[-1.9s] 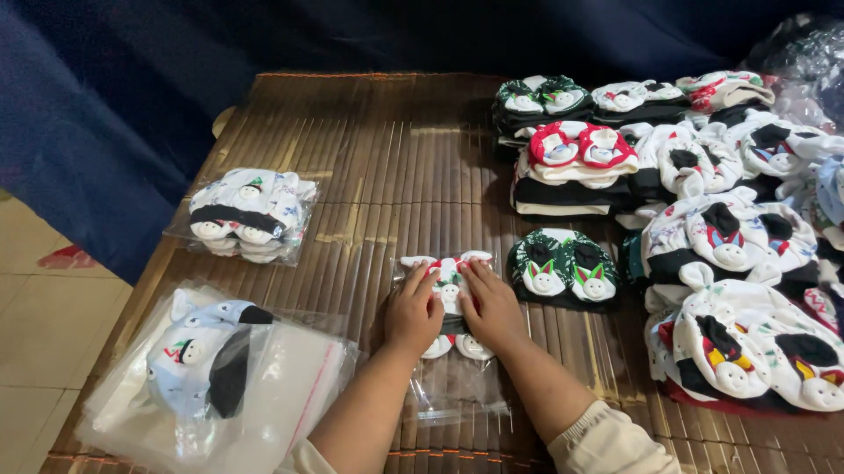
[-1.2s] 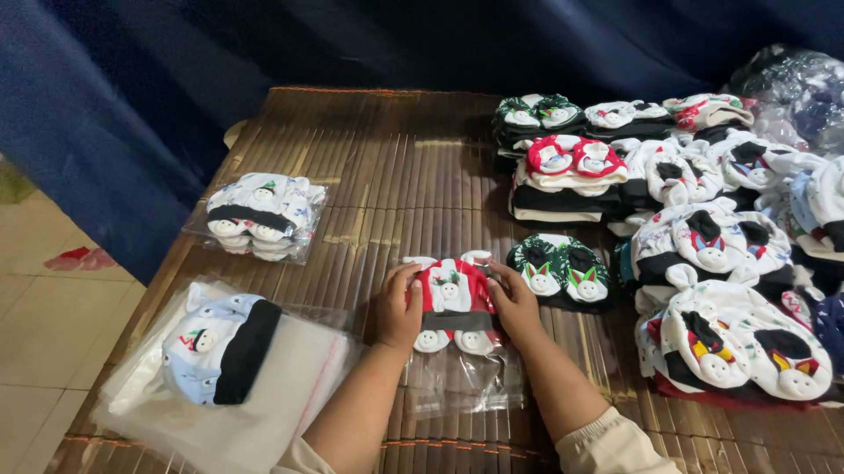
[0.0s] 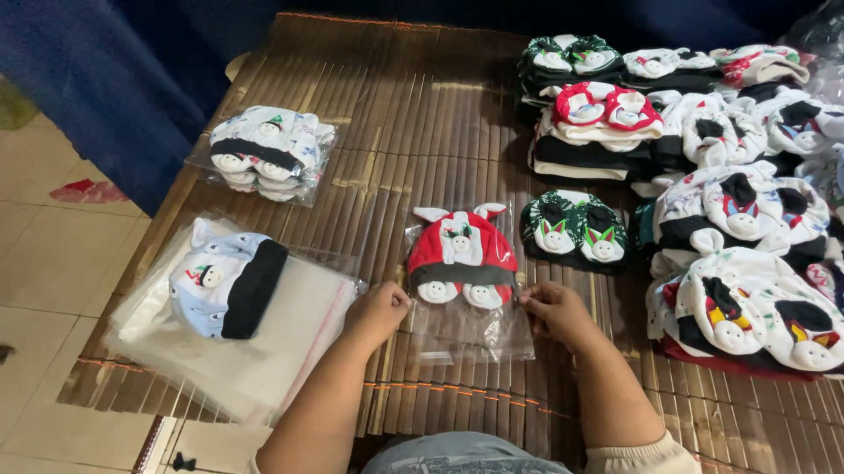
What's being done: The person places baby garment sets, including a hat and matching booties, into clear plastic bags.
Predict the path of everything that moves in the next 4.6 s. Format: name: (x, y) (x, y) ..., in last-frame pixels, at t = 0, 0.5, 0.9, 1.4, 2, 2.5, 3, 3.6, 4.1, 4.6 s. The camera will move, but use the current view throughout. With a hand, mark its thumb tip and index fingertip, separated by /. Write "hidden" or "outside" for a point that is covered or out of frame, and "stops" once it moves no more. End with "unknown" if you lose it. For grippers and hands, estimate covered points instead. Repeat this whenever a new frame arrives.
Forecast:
red hat and booties set in clear plastic bag: (460, 258) (459, 257) (456, 257) (458, 258) (465, 256) (472, 254) (474, 252) (477, 245) (477, 261) (475, 259)
left hand: (404, 305)/(403, 305) (406, 297)/(397, 306) (401, 311)/(400, 308) (406, 308)/(409, 304) (415, 305)/(420, 305) (414, 293)/(421, 295) (409, 283)/(420, 283) (412, 283)/(417, 282) (420, 303)/(418, 301) (419, 285)/(413, 286)
right hand: (522, 301)/(522, 298) (521, 300)/(520, 301) (518, 307)/(516, 303) (522, 309)/(521, 304) (527, 305)/(523, 301) (530, 302)/(524, 300) (539, 292)/(536, 290) (527, 298)/(530, 294) (533, 316)/(532, 309) (528, 295)/(532, 299)

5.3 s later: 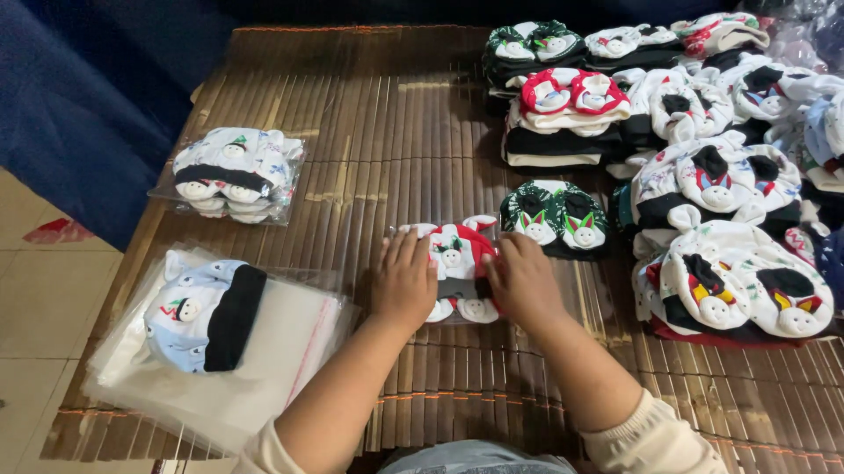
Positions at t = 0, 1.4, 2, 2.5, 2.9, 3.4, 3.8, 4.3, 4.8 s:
red hat and booties set in clear plastic bag: (454, 270) (446, 274) (444, 273) (445, 275) (448, 276) (441, 274) (443, 272) (441, 271) (306, 139)
left hand: (434, 262)/(426, 239) (446, 261)/(437, 229) (439, 258)/(430, 225) (405, 245)/(405, 221) (403, 246)/(408, 226) (374, 278)/(382, 309) (409, 274)/(408, 282) (411, 269)/(411, 264) (262, 148)/(267, 144)
right hand: (487, 260)/(496, 247) (451, 262)/(449, 232) (449, 260)/(449, 230) (460, 262)/(463, 229) (453, 350)/(437, 287) (448, 322)/(441, 280) (448, 332)/(437, 286) (444, 342)/(436, 283) (457, 316)/(465, 270)

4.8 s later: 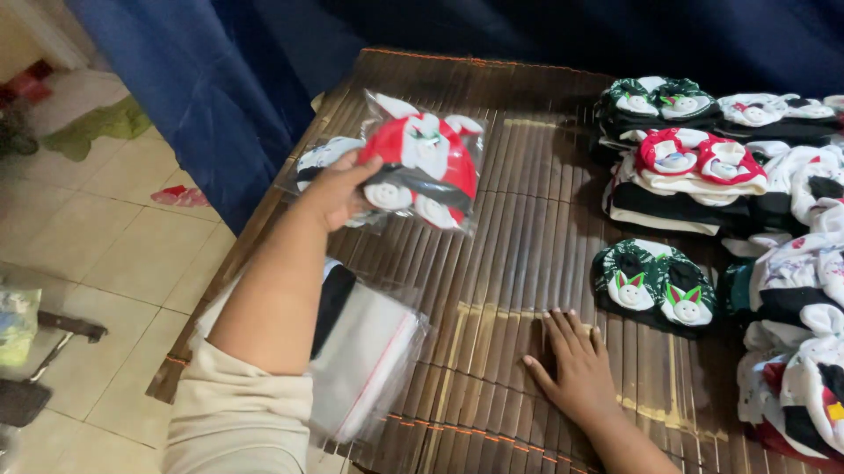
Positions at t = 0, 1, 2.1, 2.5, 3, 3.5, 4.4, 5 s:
red hat and booties set in clear plastic bag: (422, 161) (347, 168) (363, 166) (345, 163) stops
green patterned baby hat with black brim: (654, 286) (654, 286) (654, 286) (654, 286) (654, 286) (663, 289) (607, 293) (553, 306)
green bootie with white bunny face: (628, 278) (628, 278) (628, 278) (628, 278) (628, 278) (628, 278) (596, 289) (538, 308)
green bootie with white bunny face: (686, 292) (686, 292) (686, 292) (686, 292) (686, 292) (700, 293) (645, 300) (591, 314)
left hand: (381, 163)/(383, 159) (307, 166)/(299, 150) (375, 172)/(360, 136) (448, 191)/(442, 147) (544, 301)/(536, 267) (572, 299)/(559, 271) (574, 301)/(560, 286) (535, 343)/(534, 292)
right hand: (528, 360)/(546, 315) (529, 364)/(545, 320) (529, 363)/(546, 321) (530, 363)/(548, 321) (527, 361)/(545, 319) (657, 308)/(681, 284) (627, 318)/(652, 292) (551, 344)/(566, 305)

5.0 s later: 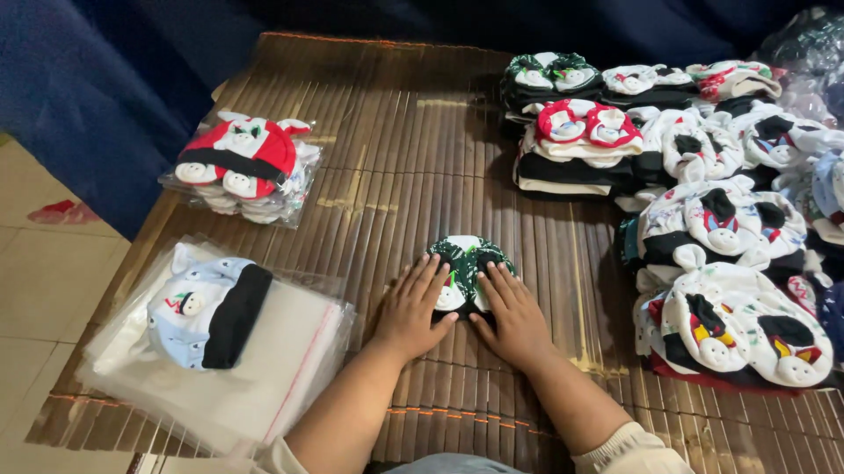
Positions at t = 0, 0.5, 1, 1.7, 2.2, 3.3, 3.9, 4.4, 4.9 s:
green patterned baby hat with black brim: (466, 276) (464, 275) (467, 276) (467, 276) (469, 273) (477, 266) (493, 207) (471, 250) (475, 252)
green bootie with white bunny face: (447, 279) (439, 266) (398, 250) (391, 260) stops
green bootie with white bunny face: (491, 276) (491, 268) (554, 258) (531, 264) (542, 264) stops
left hand: (455, 314)/(448, 266) (438, 298)/(440, 258) (399, 271)/(392, 241) (402, 282)/(404, 276) (451, 309)/(461, 269) (478, 282)/(471, 258) (460, 201)/(466, 199) (459, 282)/(460, 258) (466, 288)/(477, 259)
right hand: (470, 313)/(478, 274) (490, 299)/(483, 272) (572, 265)/(571, 256) (528, 299)/(519, 269) (525, 298)/(516, 267) (513, 300)/(504, 267) (527, 219)/(520, 194) (511, 298)/(499, 268) (495, 301)/(501, 269)

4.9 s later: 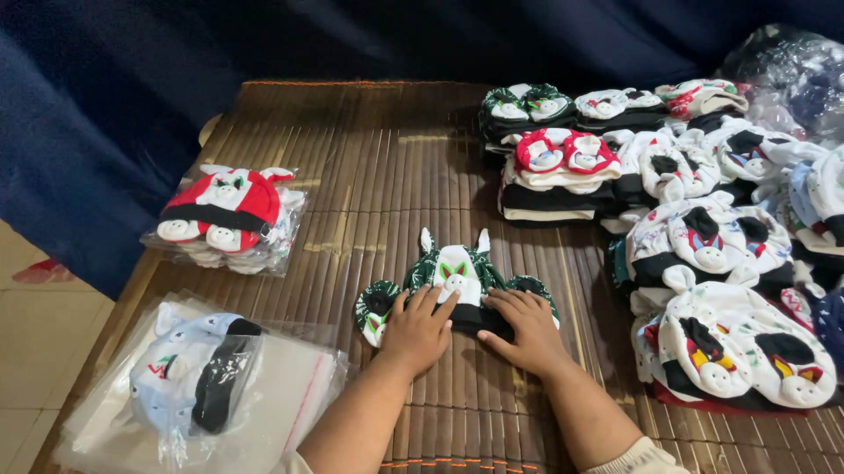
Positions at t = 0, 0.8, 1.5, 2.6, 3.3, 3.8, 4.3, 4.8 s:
green bootie with white bunny face: (531, 298) (530, 290) (459, 312) (479, 315) (478, 322) (474, 321) (487, 321) (498, 321)
left hand: (450, 322)/(458, 292) (447, 311)/(451, 297) (444, 311)/(446, 293) (449, 311)/(452, 290) (438, 314)/(448, 294) (433, 310)/(442, 289) (432, 312)/(445, 290) (409, 325)/(408, 291)
right hand: (480, 335)/(484, 301) (546, 312)/(538, 290) (475, 344)/(460, 324) (474, 338)/(471, 314) (479, 331)/(474, 313) (470, 328)/(473, 295) (464, 328)/(468, 295) (379, 332)/(374, 293)

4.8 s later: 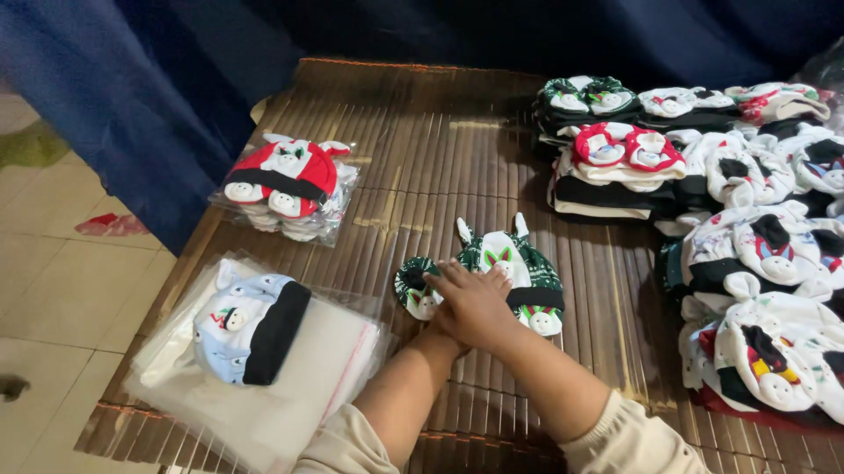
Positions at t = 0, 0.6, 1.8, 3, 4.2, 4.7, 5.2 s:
green bootie with white bunny face: (418, 287) (415, 282) (500, 296) (494, 295) (498, 304) stops
left hand: (459, 310)/(460, 277) (512, 305)/(514, 282) (477, 297)/(478, 287) (486, 284)/(487, 276) (477, 297)/(477, 281) (473, 298)/(479, 279) (472, 297)/(481, 286)
right hand: (432, 312)/(430, 274) (415, 312)/(434, 278) (501, 320)/(494, 296) (490, 303)/(493, 298) (552, 305)/(552, 293) (548, 303)/(549, 290) (555, 301)/(556, 293)

